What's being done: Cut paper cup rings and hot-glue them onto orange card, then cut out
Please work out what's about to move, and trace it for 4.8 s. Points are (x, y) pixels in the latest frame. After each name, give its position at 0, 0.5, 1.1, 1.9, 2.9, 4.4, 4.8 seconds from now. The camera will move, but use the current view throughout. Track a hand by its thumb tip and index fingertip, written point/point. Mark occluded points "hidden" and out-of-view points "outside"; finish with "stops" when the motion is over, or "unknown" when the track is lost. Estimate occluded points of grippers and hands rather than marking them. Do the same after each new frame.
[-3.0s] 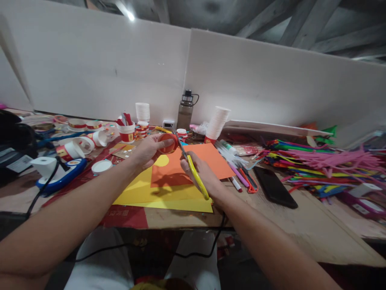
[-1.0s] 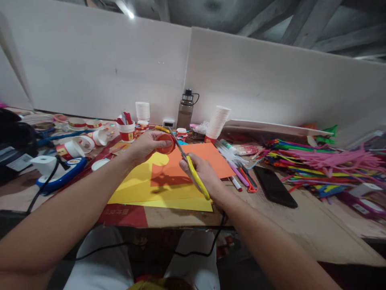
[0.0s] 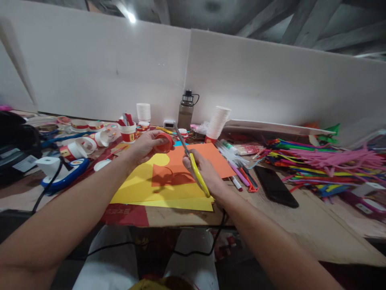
paper cup ring: (163, 143) (166, 146) (166, 147) (167, 146) (170, 149) (166, 149) (168, 146)
orange card circle: (164, 144) (167, 147) (167, 148) (169, 147) (171, 149) (168, 149) (168, 147)
left hand: (170, 140)/(171, 139) (174, 145)/(175, 145) (175, 146)/(176, 146) (174, 142)/(176, 140) (178, 149)/(176, 144) (175, 151)/(175, 149) (173, 148)/(172, 143)

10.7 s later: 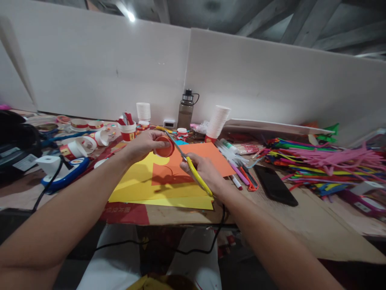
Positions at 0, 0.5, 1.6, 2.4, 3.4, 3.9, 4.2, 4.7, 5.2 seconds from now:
yellow-handled scissors: (188, 162) (193, 157) (196, 155) (198, 152) (199, 151) (203, 145) (203, 145) (202, 149) (215, 142)
paper cup ring: (163, 147) (163, 141) (166, 142) (162, 153) (161, 152) (162, 153) (161, 156) (162, 155) (163, 159)
orange card circle: (165, 147) (165, 142) (166, 142) (162, 154) (161, 154) (161, 154) (161, 156) (162, 156) (162, 159)
left hand: (170, 145)/(171, 144) (171, 143)/(170, 139) (173, 147)/(175, 139) (165, 156)/(164, 144) (179, 197)/(182, 199) (169, 159)/(169, 142) (168, 161)/(169, 150) (169, 161)/(166, 157) (168, 165)/(169, 157)
right hand: (180, 163)/(186, 169) (184, 157)/(187, 160) (187, 154)/(191, 156) (188, 153)/(191, 149) (190, 152)/(192, 150) (195, 147)/(196, 148) (197, 147)/(197, 148) (193, 151)/(198, 149) (212, 147)/(217, 144)

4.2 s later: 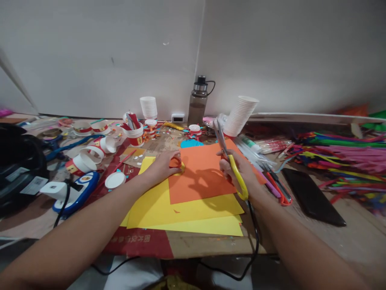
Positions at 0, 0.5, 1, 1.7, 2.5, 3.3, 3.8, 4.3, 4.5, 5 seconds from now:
yellow-handled scissors: (230, 158) (227, 161) (241, 149) (242, 156) (209, 164) (202, 180) stops
paper cup ring: (176, 164) (176, 164) (177, 168) (173, 163) (174, 168) (170, 151) (169, 150) (173, 153) stops
orange card circle: (176, 164) (176, 165) (177, 168) (173, 164) (174, 169) (172, 151) (169, 150) (173, 153) (172, 153) (182, 150)
orange card sheet: (206, 172) (206, 172) (207, 171) (203, 172) (189, 188) (182, 195) stops
left hand: (183, 169)/(183, 156) (184, 170)/(181, 164) (184, 175)/(184, 164) (182, 167)/(183, 158) (176, 178)/(180, 154) (177, 159)/(172, 143) (178, 157)/(174, 144) (181, 158)/(175, 147) (180, 161)/(174, 146) (183, 163)/(179, 145)
right hand: (220, 159)/(218, 156) (216, 163)/(219, 157) (236, 154)/(242, 148) (245, 160)/(239, 153) (210, 167)/(214, 161) (191, 148)/(192, 138) (187, 152)/(189, 145) (184, 151)/(187, 144) (189, 142)/(187, 143) (189, 148)/(192, 150)

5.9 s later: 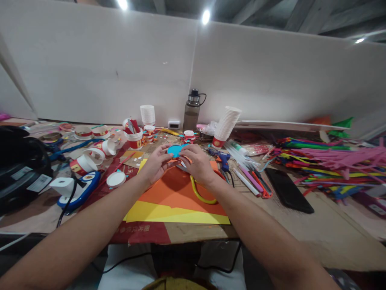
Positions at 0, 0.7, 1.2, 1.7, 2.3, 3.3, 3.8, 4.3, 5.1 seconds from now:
yellow-handled scissors: (195, 178) (195, 178) (195, 178) (195, 178) (195, 178) (195, 178) (195, 178) (196, 173) (201, 153)
paper cup ring: (172, 158) (171, 149) (175, 154) (174, 155) (174, 156) (177, 172) stops
orange card circle: (175, 155) (173, 148) hidden hidden hidden hidden (169, 148) (162, 147) (173, 139)
blue card circle: (175, 151) (179, 147) (178, 152) (178, 153) (178, 154) (188, 147) stops
left hand: (174, 154)/(172, 145) (178, 154)/(173, 141) (178, 155)/(175, 144) (179, 156)/(174, 145) (180, 157)/(174, 145) (174, 153)/(173, 139) (173, 149)/(170, 148) (167, 146)/(162, 144) (179, 135)/(176, 133)
right hand: (180, 156)/(178, 157) (182, 152)/(188, 149) (182, 153)/(189, 151) (183, 152)/(184, 148) (185, 153)/(184, 148) (192, 146)/(197, 145) (193, 167)/(195, 164) (199, 181)/(201, 166) (191, 155)/(189, 148)

